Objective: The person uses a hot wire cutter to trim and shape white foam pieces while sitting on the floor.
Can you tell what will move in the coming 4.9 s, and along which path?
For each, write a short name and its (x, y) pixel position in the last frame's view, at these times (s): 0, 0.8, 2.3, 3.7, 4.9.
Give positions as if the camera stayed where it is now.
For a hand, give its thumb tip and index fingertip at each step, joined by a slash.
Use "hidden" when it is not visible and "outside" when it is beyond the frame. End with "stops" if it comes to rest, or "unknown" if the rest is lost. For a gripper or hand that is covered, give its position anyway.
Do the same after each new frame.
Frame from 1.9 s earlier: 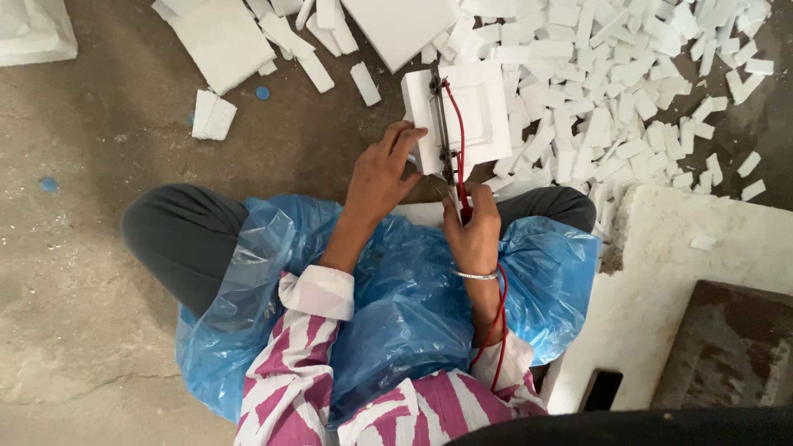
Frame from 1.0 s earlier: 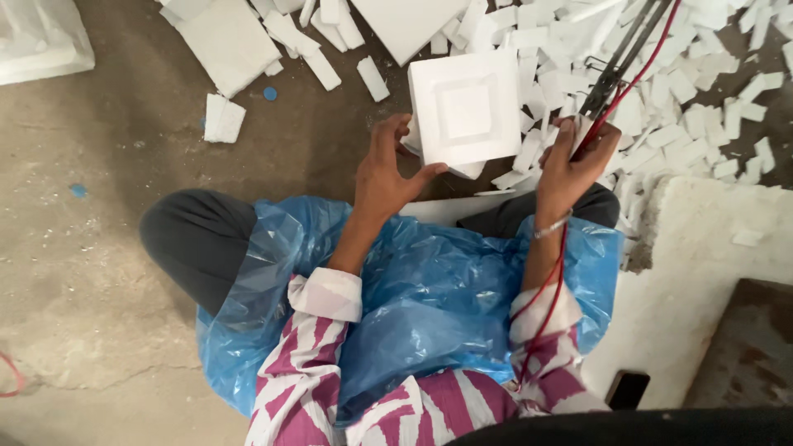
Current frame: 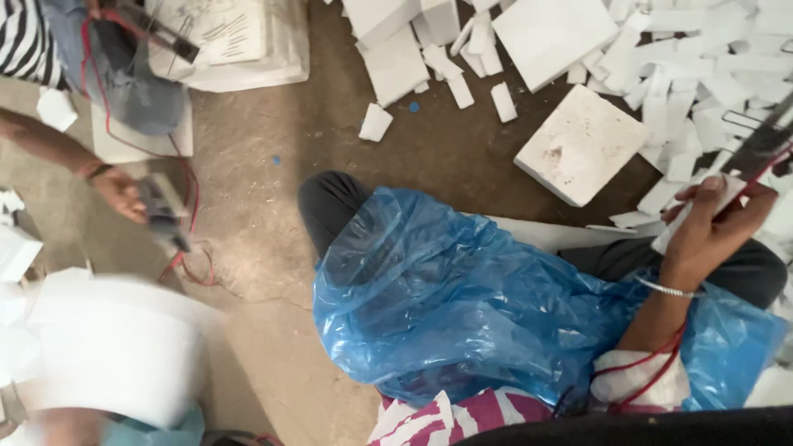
hot wire cutter with red cable: (756, 155) (717, 145) (741, 146) (741, 132) (651, 156)
white foam block: (437, 19) (437, 19) (588, 132) (599, 139) (603, 137)
left hand: (228, 376)/(228, 365) (545, 193)/(585, 135) (545, 168)/(532, 143) (574, 188)/(563, 138) (576, 192)/(571, 138)
right hand: (708, 192)/(721, 188) (637, 184)/(727, 195) (646, 179)/(690, 185) (660, 173)/(692, 175) (626, 221)/(646, 217)

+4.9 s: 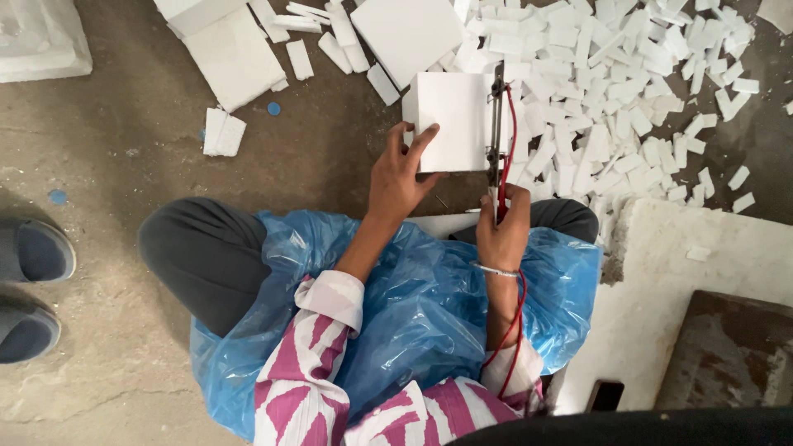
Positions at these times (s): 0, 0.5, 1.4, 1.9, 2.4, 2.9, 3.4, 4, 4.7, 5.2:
hot wire cutter with red cable: (497, 136) (491, 134) (459, 135) (469, 127) (595, 117) (572, 93) (561, 99) (550, 99) (543, 112) (524, 126)
white foam block: (458, 121) (460, 118) (466, 118) (463, 116) (470, 109) (450, 148) (458, 121) (459, 121) (463, 119) (465, 117)
left hand: (443, 175)/(435, 124) (448, 171)/(434, 122) (446, 171)/(432, 122) (447, 169)/(430, 120) (414, 141)/(403, 96) (404, 122)/(383, 89) (419, 137)/(398, 104) (458, 176)/(434, 112) (450, 172)/(436, 119) (451, 169)/(436, 118)
right hand: (488, 196)/(501, 189) (478, 193)/(490, 190) (450, 196)/(462, 191) (462, 196)/(471, 187) (563, 151)/(568, 156) (528, 138)/(543, 143) (513, 141)/(535, 146) (501, 148)/(525, 146) (497, 152)/(517, 150) (508, 189)/(519, 185)

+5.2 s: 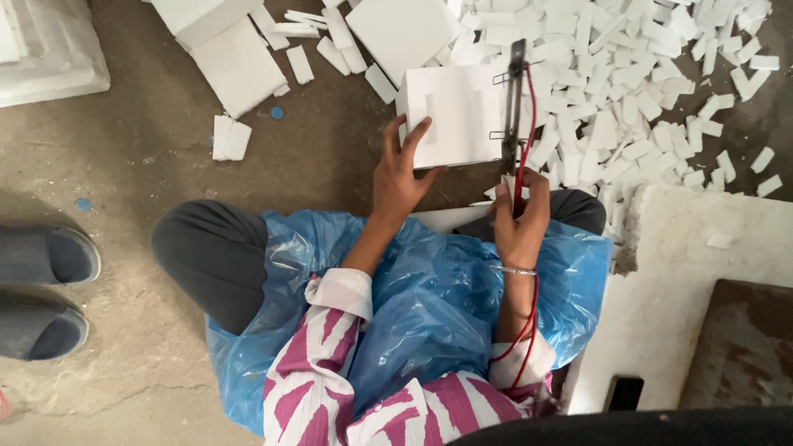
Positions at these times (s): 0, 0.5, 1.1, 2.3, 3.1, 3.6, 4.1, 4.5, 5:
hot wire cutter with red cable: (513, 120) (489, 129) (475, 130) (436, 132) (562, 94) (570, 115) (561, 136) (549, 114) (558, 120)
white foam block: (454, 115) (449, 118) (449, 117) (451, 114) (448, 114) (314, 242) hidden hidden hidden
left hand: (444, 167)/(425, 118) (442, 168)/(427, 118) (440, 166)/(411, 111) (433, 168)/(408, 110) (430, 158)/(387, 109) (251, 252)/(249, 218) outside (460, 324)/(457, 308) outside/(666, 443)
right hand: (501, 184)/(512, 179) (484, 188)/(498, 178) (464, 190)/(480, 180) (434, 195)/(444, 185) (532, 148)/(540, 148) (547, 151)/(552, 155) (531, 166)/(541, 167) (522, 151)/(531, 154) (531, 150)/(537, 152)

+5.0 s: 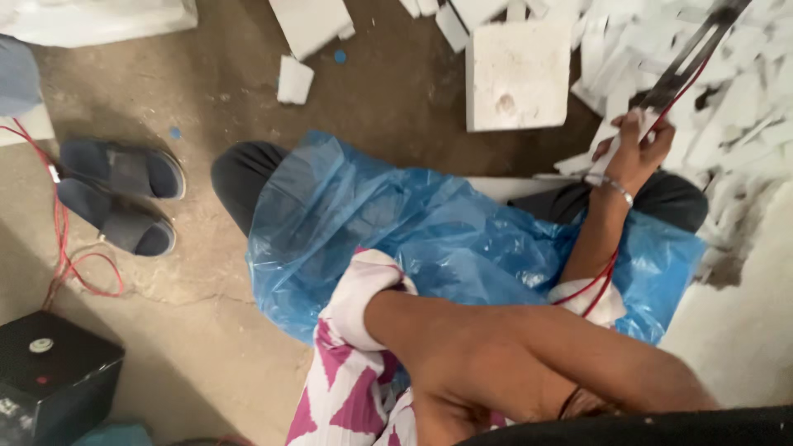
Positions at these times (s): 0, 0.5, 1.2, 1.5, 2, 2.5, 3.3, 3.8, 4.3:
hot wire cutter with red cable: (679, 72) (633, 136) (617, 145) (616, 148) (637, 128) (636, 125) (665, 84) (675, 73) (672, 70)
left hand: outside (543, 421)/(636, 394) (584, 329)/(606, 275) (582, 292)/(578, 244) (572, 267)/(537, 241) (596, 299)/(555, 317) (635, 386)/(573, 358) (652, 324)/(552, 312) (601, 315)/(583, 334)
right hand: (634, 112)/(643, 115) (646, 110)/(664, 99) (641, 117)/(653, 112) (634, 117)/(647, 112) (637, 113)/(645, 123) (632, 113)/(639, 120) (623, 113)/(632, 121) stops

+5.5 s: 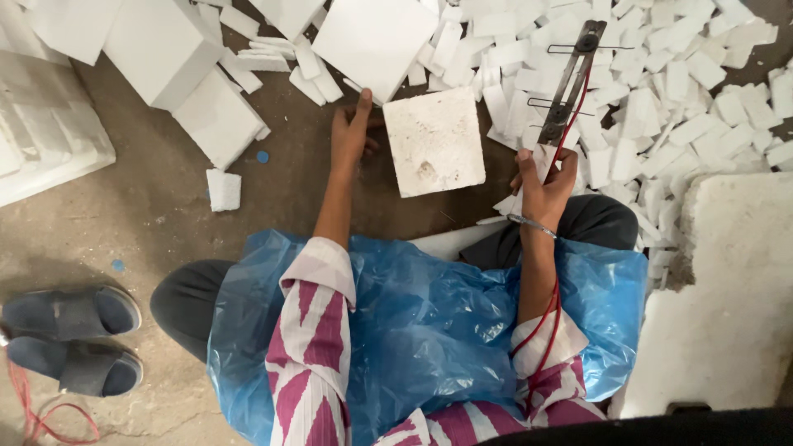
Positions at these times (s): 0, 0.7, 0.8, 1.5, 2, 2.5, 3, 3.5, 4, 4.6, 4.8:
hot wire cutter with red cable: (566, 99) (558, 99) (555, 100) (550, 96) (538, 90) (546, 95) (537, 96) (575, 85) (494, 148) (489, 147) (485, 148)
white foam block: (374, 37) (395, 22) (368, 32) (430, 150) (441, 141) (441, 141) (435, 140) stops
left hand: (365, 96)/(363, 109) (383, 56)/(368, 54) (339, 69)/(346, 69) (352, 169)/(353, 172) (422, 196)/(406, 148) (432, 200)/(403, 152) (435, 195)/(393, 147) (442, 194)/(393, 149) stops
right hand: (525, 150)/(541, 156) (508, 153)/(534, 152) (506, 153)/(534, 151) (506, 158)/(532, 154) (497, 154)/(522, 143) (502, 157)/(526, 150) (499, 157)/(520, 150) (523, 146)/(551, 143) (501, 219)/(517, 209) (497, 214)/(512, 202) (489, 210)/(505, 200)

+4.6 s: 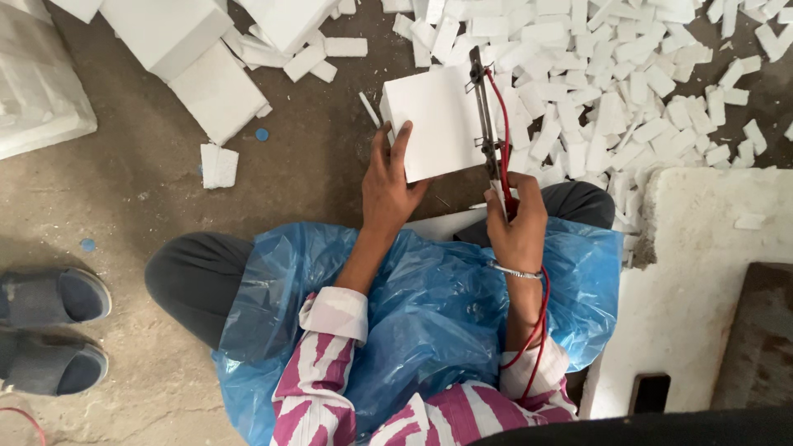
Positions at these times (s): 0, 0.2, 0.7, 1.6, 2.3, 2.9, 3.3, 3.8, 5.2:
hot wire cutter with red cable: (487, 128) (480, 130) (469, 131) (448, 134) (427, 142) (431, 136) (595, 83) (563, 86) (541, 91)
white foam block: (436, 124) (436, 122) (439, 122) (440, 118) (440, 117) (441, 114) (448, 109) (456, 109) (438, 106)
left hand: (436, 173)/(406, 123) (437, 173)/(402, 122) (430, 174)/(403, 130) (426, 173)/(403, 127) (427, 178)/(404, 127) (426, 175)/(404, 126) (382, 155)/(390, 128) (436, 149)/(436, 124) (418, 165)/(414, 133)
right hand: (491, 190)/(504, 179) (481, 188)/(496, 178) (468, 190)/(484, 181) (451, 198)/(465, 188) (433, 203)/(446, 191) (438, 199)/(448, 185) (551, 141)/(564, 139) (519, 135)/(538, 141) (517, 166)/(532, 160)

